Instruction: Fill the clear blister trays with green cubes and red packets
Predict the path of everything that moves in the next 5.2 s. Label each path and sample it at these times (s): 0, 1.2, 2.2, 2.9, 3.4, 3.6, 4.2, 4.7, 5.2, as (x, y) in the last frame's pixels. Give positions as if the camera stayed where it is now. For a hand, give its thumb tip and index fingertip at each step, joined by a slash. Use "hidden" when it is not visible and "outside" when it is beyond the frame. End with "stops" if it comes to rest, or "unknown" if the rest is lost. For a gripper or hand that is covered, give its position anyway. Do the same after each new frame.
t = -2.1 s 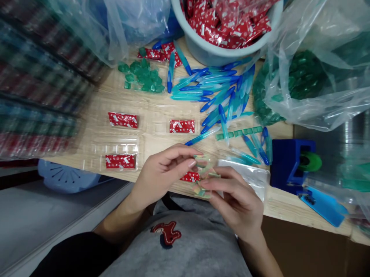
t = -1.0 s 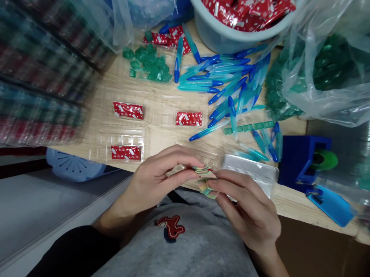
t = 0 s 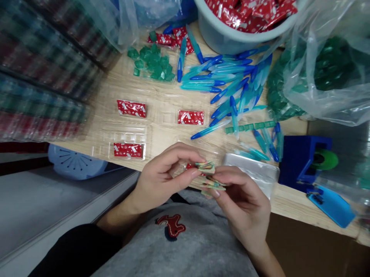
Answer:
bunch of small green-and-cream packets: (209, 177) (209, 175) (217, 171) (200, 173) (200, 175) (198, 176) (195, 173) (180, 175) (177, 174)
left hand: (200, 170)/(206, 163) (209, 175)/(213, 165) (174, 167)/(177, 162) (175, 163)/(179, 158) (190, 176)/(195, 175) (187, 175)/(197, 174) (185, 174)/(194, 175) (174, 176)/(181, 170) (169, 176)/(171, 176)
right hand: (208, 187)/(212, 179) (210, 179)/(216, 173) (214, 170)/(218, 166) (199, 174)/(202, 167) (202, 177)/(202, 167) (201, 181)/(197, 172) (201, 180)/(191, 172) (185, 179)/(177, 167) (185, 175)/(183, 154)

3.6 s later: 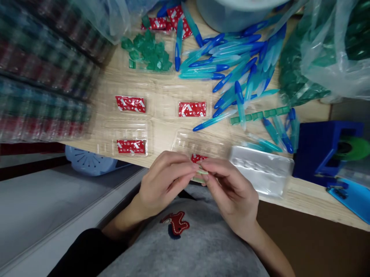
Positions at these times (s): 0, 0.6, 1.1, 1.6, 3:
bunch of small green-and-cream packets: (200, 172) (196, 169) (181, 170) (176, 170) (180, 157)
left hand: (189, 170)/(198, 169) (187, 169)/(195, 170) (174, 171)/(181, 165) (169, 172)/(170, 172) (178, 165)/(177, 160)
right hand: (204, 176)/(198, 167) (204, 175)/(192, 167) (186, 175)/(176, 163) (186, 171)/(182, 148) (184, 162)/(189, 147)

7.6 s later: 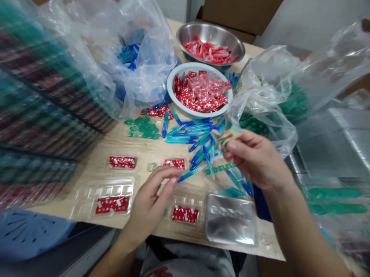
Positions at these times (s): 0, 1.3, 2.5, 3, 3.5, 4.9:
bunch of small green-and-cream packets: (227, 138) (174, 196) (179, 189) (182, 195) (184, 200) (192, 185)
left hand: (174, 178)/(181, 172) (165, 196)/(166, 195) (161, 185)/(160, 186) (172, 202)/(174, 195) (185, 213)/(180, 200) (93, 161)/(92, 158)
right hand: (227, 139)/(231, 142) (168, 206)/(179, 191) (186, 194)/(190, 191) (183, 198)/(187, 197) (183, 201)/(189, 195) (189, 191)/(195, 187)

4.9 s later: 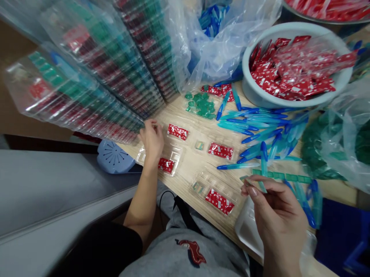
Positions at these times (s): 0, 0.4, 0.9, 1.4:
small green-and-cream packet: (158, 125) (159, 127) (161, 130) (164, 132)
left hand: (158, 127)/(157, 124) (159, 128)/(159, 127) (156, 128)/(158, 126) (190, 150)/(194, 147)
right hand: (246, 188)/(257, 188) (245, 187)/(255, 186) (243, 186)/(252, 184) (246, 188)/(246, 184)

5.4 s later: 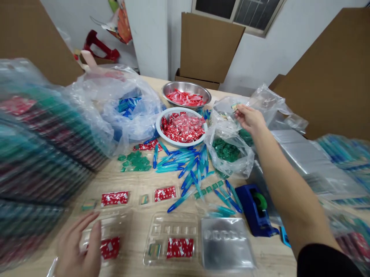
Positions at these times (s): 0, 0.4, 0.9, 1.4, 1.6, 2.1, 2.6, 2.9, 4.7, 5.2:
bunch of small green-and-cream packets: (236, 110) (178, 187) (171, 204) (162, 203) (145, 213) (121, 249) (136, 233) (139, 232) hidden hidden
small green-and-cream packet: hidden hidden hidden hidden hidden (117, 242) (65, 253) (63, 253) (60, 260) (60, 260)
left hand: (108, 219)/(109, 209) (163, 203)/(165, 190) (160, 212)/(165, 213) (152, 211)/(146, 212) (139, 215)/(135, 214) (102, 249)/(104, 246) (57, 258)/(62, 255) (54, 259)/(56, 255) outside outside
right hand: (232, 103)/(230, 107) (179, 187)/(181, 180) (174, 205)/(167, 202) (168, 202)/(160, 196) (152, 211)/(145, 212) (130, 242)/(121, 224) (138, 228)/(135, 214) (141, 228)/(139, 214) unknown

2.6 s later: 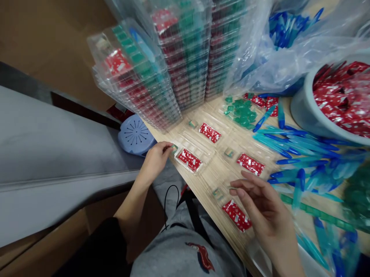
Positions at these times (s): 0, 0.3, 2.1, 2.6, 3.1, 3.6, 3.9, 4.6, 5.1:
blue and turquoise pen: hidden hidden hidden hidden hidden (312, 213) (252, 209) (261, 208) (261, 208)
blue and turquoise pen: (261, 192) (261, 192) (261, 192) (261, 192) (261, 192) (261, 192) (262, 188) (288, 202) (241, 141)

